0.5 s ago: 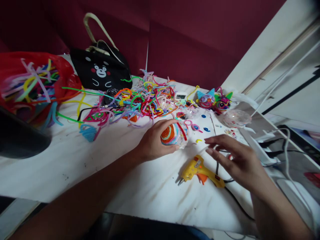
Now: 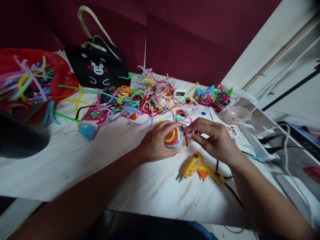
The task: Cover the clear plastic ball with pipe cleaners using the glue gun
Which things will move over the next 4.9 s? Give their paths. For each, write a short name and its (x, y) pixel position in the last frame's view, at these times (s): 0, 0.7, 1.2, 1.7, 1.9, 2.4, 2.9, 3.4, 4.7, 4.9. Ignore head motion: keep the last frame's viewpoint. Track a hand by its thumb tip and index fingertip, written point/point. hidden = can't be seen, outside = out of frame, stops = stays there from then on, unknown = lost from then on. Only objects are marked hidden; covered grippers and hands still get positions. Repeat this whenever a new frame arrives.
clear plastic ball with coiled pipe cleaners: (175, 138) (174, 139) (174, 139) (173, 139) (174, 141) (174, 143) (175, 143) (175, 143) (177, 146) (177, 145)
left hand: (177, 149)/(182, 126) (177, 149)/(182, 126) (176, 149)/(181, 127) (175, 150)/(180, 127) (176, 152)/(181, 130) (175, 154)/(181, 131) (175, 154)/(182, 132) (174, 152)/(183, 133) (171, 155)/(186, 136) (171, 155)/(186, 135)
right hand: (187, 137)/(183, 134) (186, 138)/(182, 136) (185, 139)/(181, 137) (184, 141)/(182, 139) (184, 143)/(181, 140) (183, 147)/(182, 144) (184, 148)/(183, 146) (185, 149)/(183, 147) (192, 146)/(184, 142) (194, 149)/(183, 141)

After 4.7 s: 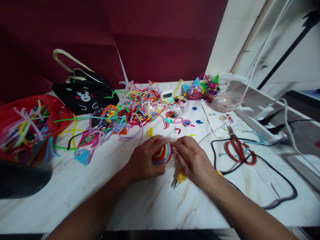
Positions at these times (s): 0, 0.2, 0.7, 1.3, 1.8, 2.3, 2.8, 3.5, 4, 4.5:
right hand: (176, 151)/(168, 148) (180, 153)/(167, 147) (176, 152)/(167, 146) (176, 153)/(167, 148) (175, 154)/(166, 149) (176, 156)/(166, 150) (177, 156)/(166, 152) (179, 156)/(167, 150) stops

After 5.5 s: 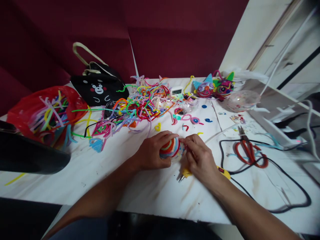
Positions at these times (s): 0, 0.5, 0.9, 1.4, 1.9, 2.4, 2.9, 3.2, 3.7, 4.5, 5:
clear plastic ball with coiled pipe cleaners: (170, 148) (172, 149) (172, 148) (173, 148) (175, 139) (174, 138) (172, 139) (169, 138) (176, 152) stops
left hand: (168, 158)/(178, 136) (168, 159)/(179, 137) (167, 159)/(180, 136) (172, 161)/(181, 135) (171, 147)/(173, 126) (176, 151)/(170, 126) (174, 152)/(170, 127) (167, 146)/(166, 124) (171, 161)/(178, 135) (172, 164)/(178, 137) (172, 165)/(179, 137)
right hand: (189, 151)/(176, 142) (184, 143)/(180, 139) (182, 144)/(184, 135) (184, 146)/(185, 133) (186, 143)/(190, 128) (177, 152)/(185, 130) (173, 158)/(181, 134) (187, 146)/(185, 135) (155, 100)/(149, 101) (150, 105)/(147, 100) (152, 74)/(153, 71)

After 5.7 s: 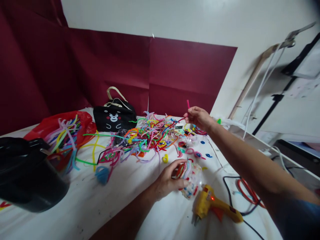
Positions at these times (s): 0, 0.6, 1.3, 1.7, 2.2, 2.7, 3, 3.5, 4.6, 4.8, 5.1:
clear plastic ball with coiled pipe cleaners: (188, 177) (180, 167) (182, 166) (183, 167) (183, 168) (184, 170) (179, 172) (175, 181) (172, 179) stops
hot pink pipe cleaner: (189, 105) (174, 146) (176, 146) (177, 146) (178, 144) (178, 145) (178, 147) (179, 143) (168, 147) (170, 146) (170, 149)
left hand: (187, 185)/(186, 162) (177, 170)/(175, 146) (179, 172)/(183, 155) (180, 175)/(182, 154) (179, 175)/(181, 153) (179, 176)/(181, 155) (179, 182)/(177, 156) (177, 191)/(177, 165) (162, 155)/(164, 157) (161, 154)/(163, 157) (164, 154)/(165, 156)
right hand: (187, 109)/(184, 110) (178, 148)/(179, 147) (178, 148)/(175, 150) (175, 143)/(172, 139) (175, 143)/(172, 138) (176, 142)/(173, 137) (177, 144)/(174, 139) (179, 143)/(176, 140) (172, 146)/(169, 147) (173, 144)/(171, 139) (171, 150)/(172, 152)

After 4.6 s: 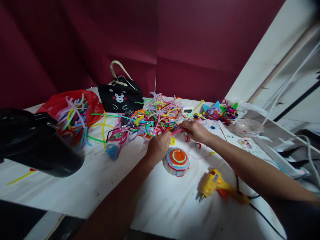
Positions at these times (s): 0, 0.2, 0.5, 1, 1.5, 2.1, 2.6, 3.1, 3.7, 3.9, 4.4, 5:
clear plastic ball with coiled pipe cleaners: (177, 161) (177, 161) (177, 161) (177, 161) (177, 161) (177, 161) (177, 161) (180, 160) (179, 161) (179, 160) (180, 151) (180, 145)
hot pink pipe cleaner: (176, 129) (178, 128) (178, 132) (189, 126) (197, 134) (209, 134) (216, 136) (237, 151) (232, 158) (229, 167) (215, 183) (203, 167)
left hand: (169, 137)/(171, 139) (168, 136)/(170, 139) (171, 135)/(172, 138) (173, 133)/(175, 137) (181, 140)/(183, 140) (185, 142)/(186, 143) (188, 148)/(189, 147) (184, 173)/(185, 149) (182, 176)/(186, 151) (183, 172)/(185, 147) (188, 166)/(183, 140) (191, 155)/(183, 136)
right hand: (179, 129)/(176, 130) (181, 126)/(179, 122) (179, 132)/(180, 134) (202, 120)/(204, 123) (215, 124)/(218, 125) (207, 140)/(207, 135) (207, 140)/(210, 138) (231, 146)/(229, 148) (229, 157)/(229, 162) (228, 168)/(226, 173) (222, 182)/(212, 183) (213, 170)/(205, 167)

